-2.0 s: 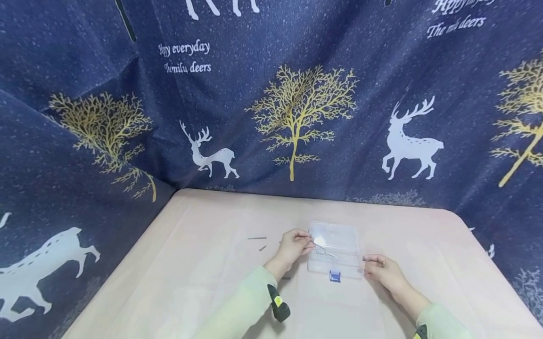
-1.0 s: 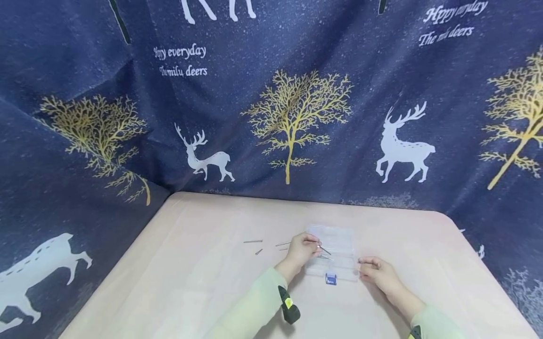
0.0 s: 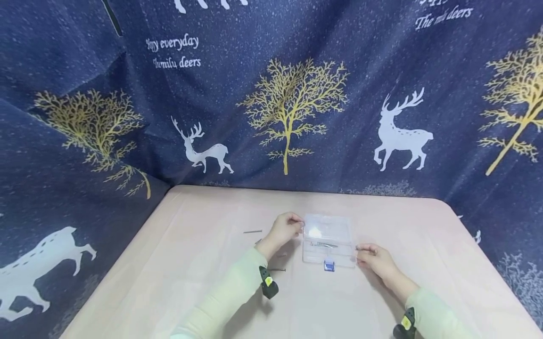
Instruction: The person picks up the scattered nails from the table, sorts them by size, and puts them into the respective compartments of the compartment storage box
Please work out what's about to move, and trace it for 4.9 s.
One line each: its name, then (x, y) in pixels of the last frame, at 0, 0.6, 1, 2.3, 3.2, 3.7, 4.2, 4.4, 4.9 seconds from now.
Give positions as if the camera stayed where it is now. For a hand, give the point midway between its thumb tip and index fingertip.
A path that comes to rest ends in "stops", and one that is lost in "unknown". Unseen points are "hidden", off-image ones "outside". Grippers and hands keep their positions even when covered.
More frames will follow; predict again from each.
long silver nail: (277, 270) (277, 270) (277, 270) hidden (285, 267) (292, 255) (300, 243) (305, 240) (314, 236)
left hand: (302, 224) (288, 242) (282, 260) (284, 272) (286, 252) (286, 242) (291, 233) (294, 230) (303, 227)

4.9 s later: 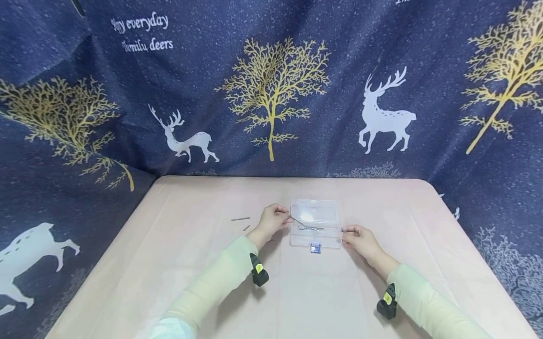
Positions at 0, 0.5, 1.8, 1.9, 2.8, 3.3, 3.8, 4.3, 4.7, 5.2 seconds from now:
left hand: (288, 214) (296, 216) (283, 208) (279, 208) (277, 216) (279, 215) (279, 216) (278, 214) (275, 213) (273, 211)

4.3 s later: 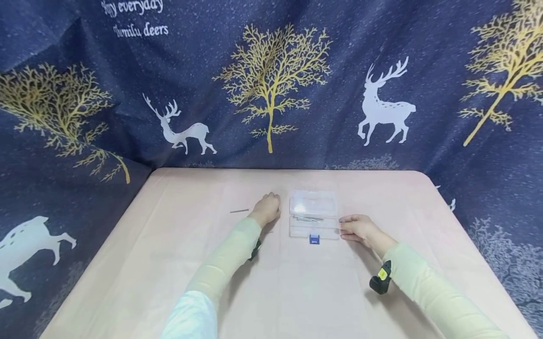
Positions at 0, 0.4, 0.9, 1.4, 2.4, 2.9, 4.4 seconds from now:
long silver nail: hidden hidden hidden (269, 215) (290, 208) (304, 212) hidden
left hand: (277, 207) (274, 206) (272, 205) (269, 202) (283, 202) (294, 204) (290, 198)

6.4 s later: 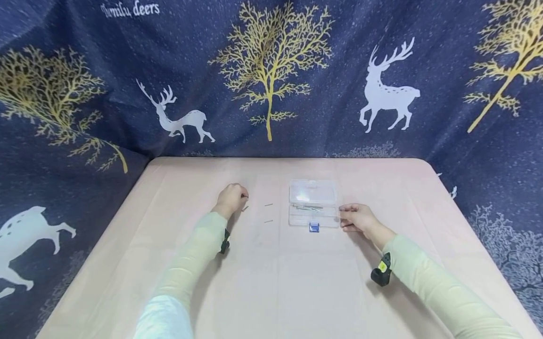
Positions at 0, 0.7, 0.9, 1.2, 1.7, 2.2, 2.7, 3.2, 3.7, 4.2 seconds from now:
long silver nail: hidden hidden hidden hidden hidden hidden (258, 194) (269, 194) (285, 199) (296, 201)
left hand: (246, 199) (245, 199) (246, 197) (247, 195) (247, 189) (246, 186) (249, 186) (259, 190) (274, 193) (286, 196)

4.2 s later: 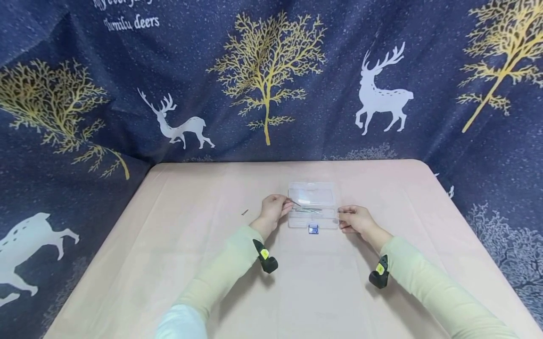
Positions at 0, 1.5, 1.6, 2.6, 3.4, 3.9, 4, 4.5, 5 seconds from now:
left hand: (285, 198) (287, 198) (284, 197) (242, 200) (240, 216) (239, 218) (239, 218) (236, 212) (239, 210)

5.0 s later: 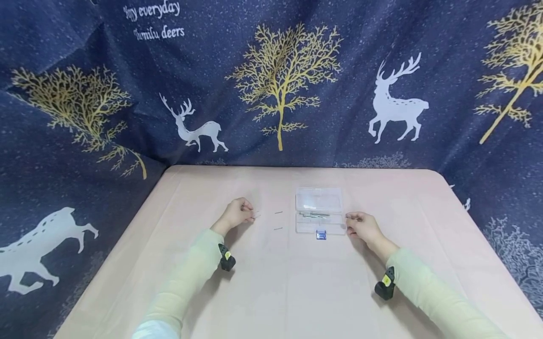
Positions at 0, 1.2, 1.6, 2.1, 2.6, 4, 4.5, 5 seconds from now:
short silver nail: (254, 214) (291, 216) (302, 220) (304, 221) (305, 225) stops
left hand: (251, 212) (289, 214) (298, 216) (302, 216) (293, 212) (283, 227) (283, 226) (287, 224)

